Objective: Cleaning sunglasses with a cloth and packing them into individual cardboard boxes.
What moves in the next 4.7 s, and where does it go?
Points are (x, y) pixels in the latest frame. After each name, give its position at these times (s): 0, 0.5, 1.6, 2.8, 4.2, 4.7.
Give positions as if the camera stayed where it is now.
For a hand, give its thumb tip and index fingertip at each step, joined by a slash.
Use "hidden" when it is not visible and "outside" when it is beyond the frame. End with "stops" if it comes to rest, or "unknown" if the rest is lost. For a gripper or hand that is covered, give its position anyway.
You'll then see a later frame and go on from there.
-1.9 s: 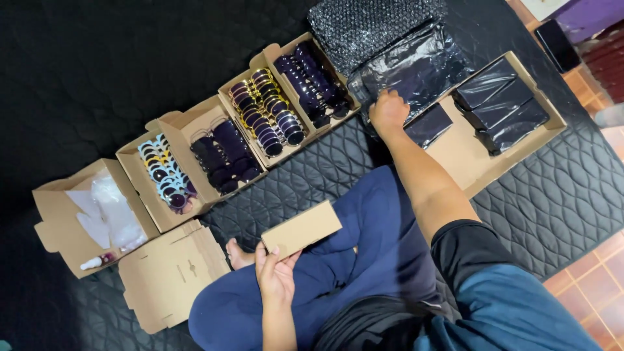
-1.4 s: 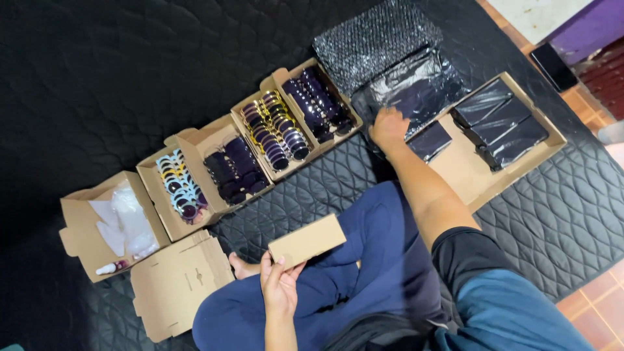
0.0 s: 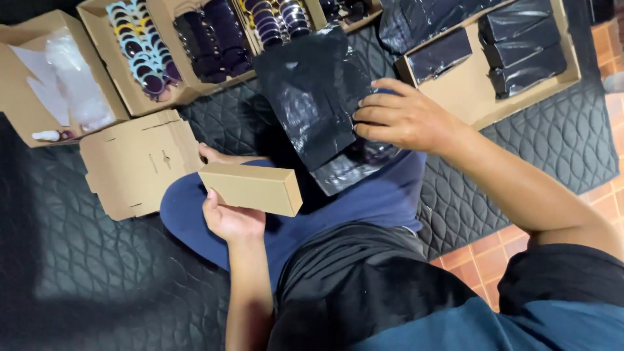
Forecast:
small brown cardboard box: (251, 188) (353, 179) (401, 176) hidden hidden hidden
black plastic mailer bag: (322, 105) (364, 124) (363, 134) (374, 145) (390, 150) (381, 161)
left hand: (210, 192)/(216, 172) (309, 175)/(307, 156) (329, 162)/(317, 167) (385, 179)/(374, 170) (331, 166)/(331, 156) (331, 166)/(329, 154)
right hand: (371, 133)/(356, 129) (379, 194)/(381, 153) (412, 175)/(416, 162) (389, 178)/(395, 174) (400, 176)/(412, 167) (414, 175)/(419, 167)

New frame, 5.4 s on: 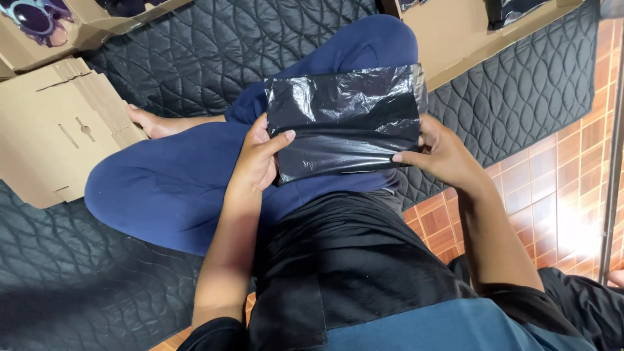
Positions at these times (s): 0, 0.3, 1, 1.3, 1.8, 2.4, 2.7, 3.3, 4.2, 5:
black plastic mailer bag: (345, 124) (344, 121) (344, 127) (342, 127) (342, 129) (351, 119) (349, 120) (352, 114) (335, 91) (313, 81)
left hand: (295, 133)/(289, 111) (296, 135)/(290, 115) (295, 135)/(289, 120) (292, 132)/(288, 119) (292, 130)/(286, 114) (259, 148)/(289, 112) (298, 132)/(288, 113) (285, 112)/(278, 103) (269, 105)/(260, 100) (260, 96)/(261, 95)
right hand: (391, 157)/(391, 128) (405, 149)/(418, 122) (362, 176)/(365, 141) (371, 173)/(366, 154) (377, 165)/(365, 155) (385, 153)/(381, 129) (400, 155)/(400, 109) (416, 116)/(432, 78) (470, 96)/(487, 73) (368, 67)/(367, 26)

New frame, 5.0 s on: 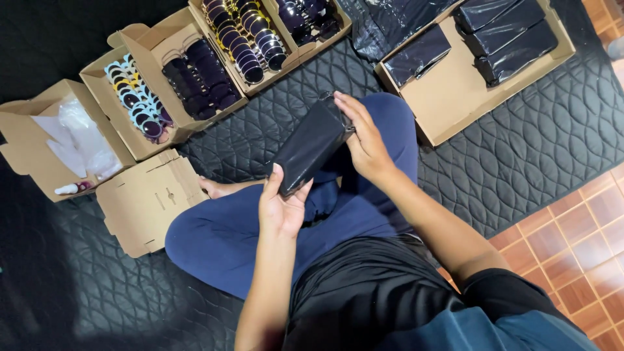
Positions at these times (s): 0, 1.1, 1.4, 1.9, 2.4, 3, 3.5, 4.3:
black plastic mailer bag: (310, 144) (319, 210) (322, 208) (359, 193) (479, 87) (448, 81) (443, 82) (433, 77)
left hand: (276, 164)/(278, 164) (301, 211)/(302, 195) (303, 209)/(303, 195) (348, 188)/(348, 164) (377, 172)/(367, 139) (300, 185)/(284, 167) (301, 187)/(292, 169) (224, 185)/(216, 161)
right hand: (344, 124)/(335, 99) (327, 217)/(328, 205) (343, 219)/(339, 188) (374, 212)/(376, 193) (482, 91)/(485, 96) (452, 89)/(451, 96) (441, 90)/(458, 90) (438, 82)/(455, 85)

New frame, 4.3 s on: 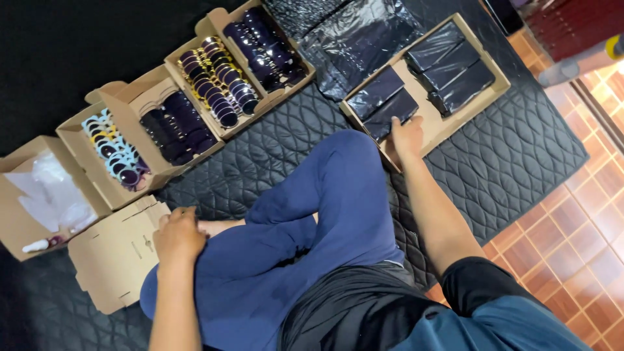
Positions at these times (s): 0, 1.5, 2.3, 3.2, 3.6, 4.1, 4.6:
black plastic mailer bag: (391, 114) (372, 120) stops
pink-framed clear-lens glasses: (155, 99) (155, 99) (159, 107) (220, 145) (255, 212) (246, 212) (242, 210)
left hand: (202, 234)/(194, 211) (300, 211)/(272, 180) (312, 208)/(280, 176) (281, 199)/(245, 176) (264, 229)/(224, 209) (250, 227)/(216, 217) (241, 234)/(218, 214)
right hand: (396, 118)/(412, 119) (228, 130)/(222, 120) (156, 103)/(157, 100) (226, 148)/(219, 140) (258, 211)/(251, 198) (253, 222)/(247, 183) (258, 212)/(246, 181)

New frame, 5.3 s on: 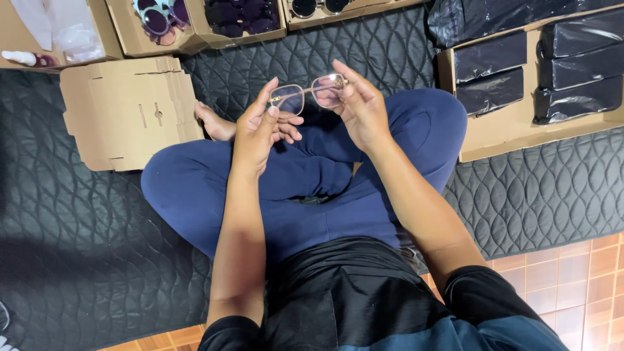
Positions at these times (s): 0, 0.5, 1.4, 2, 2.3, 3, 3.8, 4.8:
pink-framed clear-lens glasses: (307, 95) (304, 99) (298, 99) (296, 98) (294, 104) (301, 93) (313, 90) (312, 99)
left hand: (276, 107)/(275, 81) (306, 109)/(276, 95) (294, 106)/(275, 94) (275, 103)/(263, 75) (269, 104)/(265, 75) (273, 106)/(264, 77) (294, 117)/(295, 93) (300, 116)/(302, 106)
right hand: (347, 89)/(337, 64) (308, 103)/(325, 77) (307, 105)/(311, 84) (326, 104)/(320, 89) (324, 122)/(318, 104) (338, 92)/(328, 78) (339, 76)/(328, 59) (329, 92)/(329, 54)

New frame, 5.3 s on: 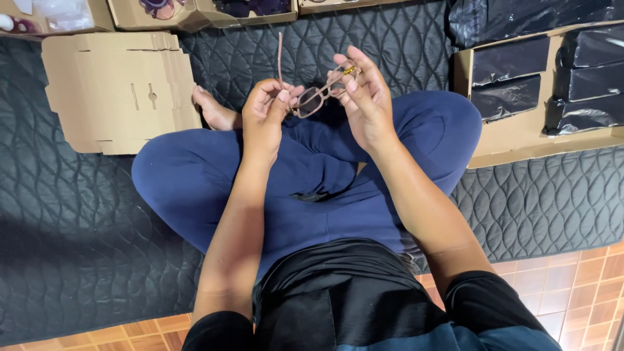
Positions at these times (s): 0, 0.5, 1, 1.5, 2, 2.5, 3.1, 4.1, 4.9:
pink-framed clear-lens glasses: (325, 92) (321, 97) (324, 94) (326, 104) (335, 97) (326, 87) (337, 83) (309, 95) (298, 94)
left hand: (286, 95)/(284, 88) (275, 90)/(275, 86) (297, 97)/(285, 82) (279, 85)/(280, 82) (223, 75)/(247, 76) (253, 84)/(257, 76) (327, 107)/(310, 69) (312, 106)/(284, 63) (306, 103)/(268, 72)
right hand: (350, 84)/(351, 51) (312, 107)/(324, 88) (312, 104)/(336, 90) (310, 112)/(329, 99) (333, 112)/(326, 76) (337, 91)/(323, 66) (340, 88)/(350, 66) (332, 92)/(331, 85) (346, 81)/(347, 81)

